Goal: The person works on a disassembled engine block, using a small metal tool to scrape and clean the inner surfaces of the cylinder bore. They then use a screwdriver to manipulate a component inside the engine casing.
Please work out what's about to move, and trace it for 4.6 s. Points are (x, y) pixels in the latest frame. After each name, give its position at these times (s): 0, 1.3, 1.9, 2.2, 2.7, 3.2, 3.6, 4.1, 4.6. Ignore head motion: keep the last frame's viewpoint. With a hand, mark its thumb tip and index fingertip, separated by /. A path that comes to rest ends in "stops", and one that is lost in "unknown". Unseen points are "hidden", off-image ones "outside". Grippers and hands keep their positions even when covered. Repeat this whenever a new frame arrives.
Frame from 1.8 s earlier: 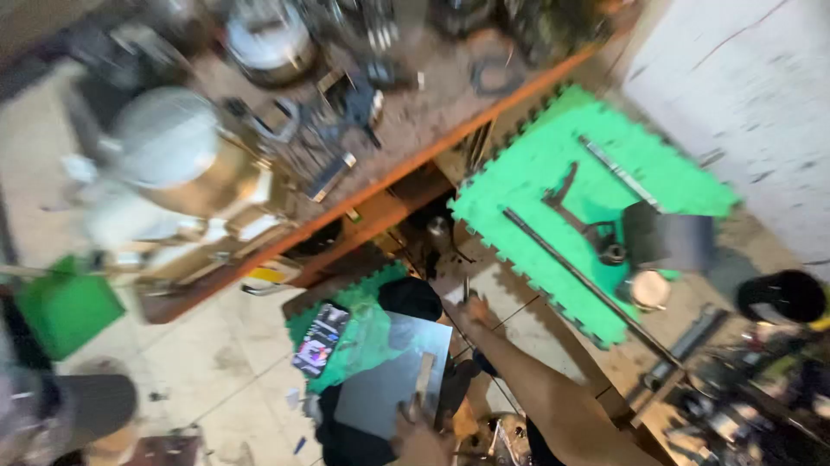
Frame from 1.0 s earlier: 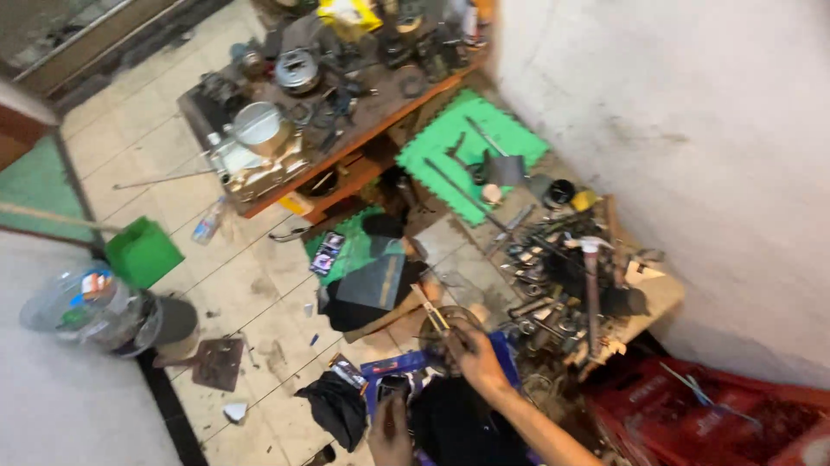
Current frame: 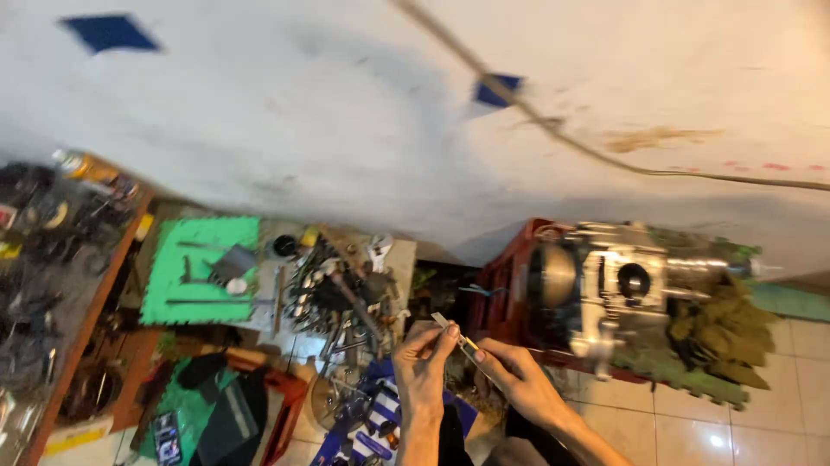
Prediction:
yellow and black utility knife: (472, 348) (699, 264) (709, 273) (705, 282) (706, 278) (707, 275) (714, 283) (764, 349) (784, 383)
left hand: (454, 328)/(455, 329) (642, 269)/(604, 233) (638, 270)/(608, 236) (644, 271)/(618, 239) (642, 267)/(625, 244) (642, 262)/(623, 247) (651, 263)/(636, 253) (788, 324)/(770, 310) (747, 355)/(749, 343)
right hand: (476, 348)/(477, 369) (653, 265)/(673, 230) (664, 267)/(678, 248) (664, 273)/(676, 256) (665, 269)/(680, 258) (664, 266)/(687, 260) (692, 267)/(693, 265) (765, 339)/(734, 358) (803, 356)/(763, 368)

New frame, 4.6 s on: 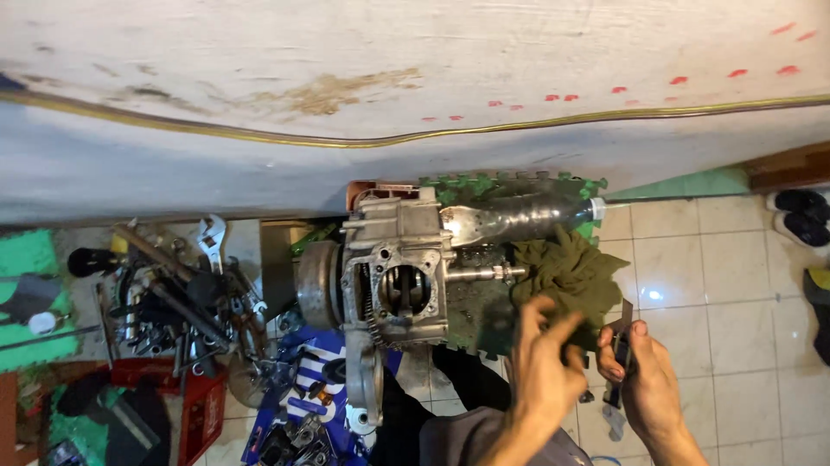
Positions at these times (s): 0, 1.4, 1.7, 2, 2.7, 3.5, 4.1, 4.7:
yellow and black utility knife: (620, 356) (479, 334) (482, 335) (483, 333) (481, 337) (478, 352) (534, 351) (467, 368)
left hand: (570, 341)/(573, 324) (408, 323)/(384, 307) (407, 328)/(383, 307) (407, 329)/(384, 307) (406, 324)/(388, 302) (415, 321)/(392, 297) (425, 331)/(418, 315) (417, 327)/(409, 301)
right hand: (640, 320)/(602, 339) (431, 326)/(446, 306) (434, 329)/(448, 311) (434, 328)/(449, 313) (434, 328)/(451, 325) (435, 331)/(454, 341) (502, 331)/(509, 331) (436, 336)/(447, 343)

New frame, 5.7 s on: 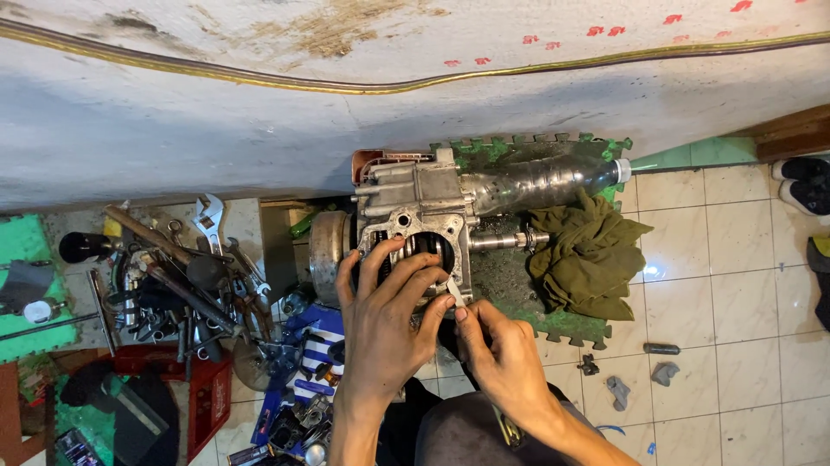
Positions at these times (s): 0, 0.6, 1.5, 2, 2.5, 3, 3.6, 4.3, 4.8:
yellow and black utility knife: (485, 368) (482, 371) (561, 355) (574, 388) (585, 263) (568, 232) (541, 210) (545, 279) (545, 273)
left hand: (452, 303)/(442, 282) (455, 301)/(441, 280) (476, 336)/(460, 320) (462, 373)/(459, 376) (460, 307)/(443, 276) (462, 312)/(444, 279) (463, 311)/(445, 280) (463, 296)/(436, 274) (462, 289)/(433, 274)
right hand: (459, 315)/(464, 333) (462, 312)/(461, 335) (551, 328)/(541, 346) (550, 364)/(553, 395) (484, 284)/(495, 273) (479, 284)/(485, 265) (490, 268)/(498, 260) (481, 284)/(488, 230) (477, 286)/(479, 228)

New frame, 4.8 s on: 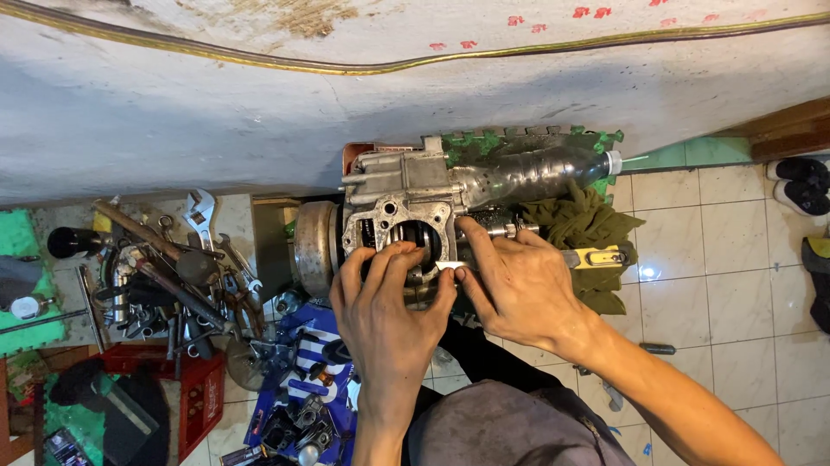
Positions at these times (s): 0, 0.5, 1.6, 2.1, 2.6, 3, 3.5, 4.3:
yellow and black utility knife: (532, 260) (532, 259) (547, 250) (584, 344) (642, 374) (547, 310) (537, 280) (535, 265)
left hand: (449, 276)/(420, 262) (438, 281)/(419, 261) (432, 266)/(419, 262) (575, 326)/(561, 314) (559, 334)/(557, 312) (470, 321)/(451, 313) (438, 275)/(409, 264) (437, 268)/(416, 262)
right hand: (464, 274)/(466, 216) (463, 271)/(464, 217) (491, 231)/(497, 208) (595, 319)/(585, 321) (649, 331)/(632, 325) (520, 298)/(518, 272) (471, 270)/(493, 272) (466, 265)/(497, 269)

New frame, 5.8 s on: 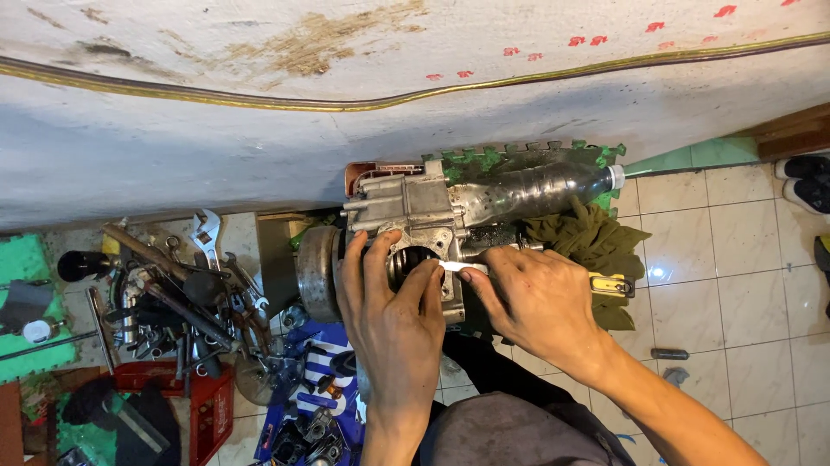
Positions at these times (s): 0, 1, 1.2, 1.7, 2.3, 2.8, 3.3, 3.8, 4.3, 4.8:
yellow and black utility knife: (537, 277) (623, 319) (647, 329) (550, 294) (542, 286) (546, 280) (543, 274) (543, 271) (545, 270) (531, 258)
left hand: (440, 274)/(432, 263) (642, 281)/(625, 240) (625, 273)/(616, 242) (476, 309)/(441, 270) (456, 294)/(389, 236) (463, 292)/(395, 237) (460, 291)/(398, 237) (461, 288)/(397, 240) (461, 288)/(396, 237) (457, 293)/(396, 232)
right hand: (469, 271)/(499, 276) (637, 267)/(613, 301) (664, 279)/(626, 295) (502, 282)/(510, 241) (481, 292)/(492, 233) (483, 287)/(495, 226) (480, 284)/(491, 224) (481, 282)/(491, 220) (481, 284)/(494, 220) (476, 288)/(477, 211)

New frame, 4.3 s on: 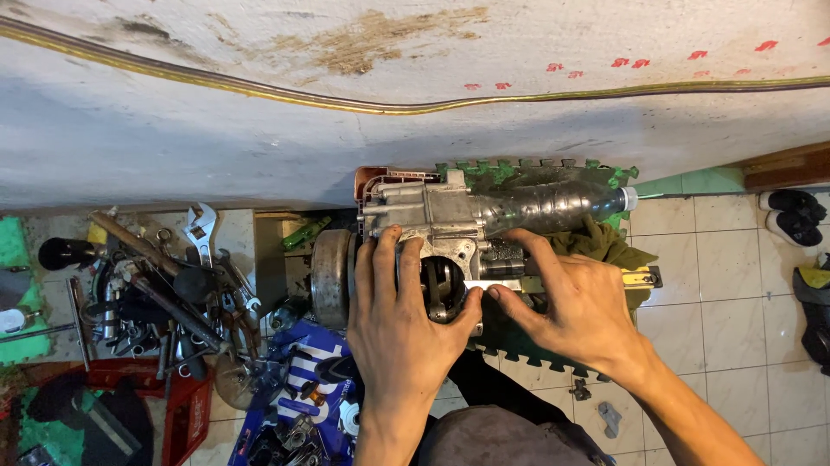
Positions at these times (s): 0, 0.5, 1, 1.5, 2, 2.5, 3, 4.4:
yellow and black utility knife: (562, 281) (549, 269) (550, 265) (547, 267) (549, 271) (568, 273) (564, 267) (574, 269)
left hand: (477, 297)/(415, 242) (474, 301)/(416, 237) (455, 293)/(418, 244) (458, 292)/(418, 245) (463, 293)/(421, 242) (481, 293)/(422, 252) (479, 288)/(420, 249) (481, 271)/(423, 251)
right hand: (496, 293)/(512, 230) (491, 296)/(495, 219) (488, 287)/(494, 213) (486, 283)/(498, 215) (487, 287)/(498, 220) (501, 287)/(517, 222) (498, 283)/(515, 219) (520, 258)/(549, 218)

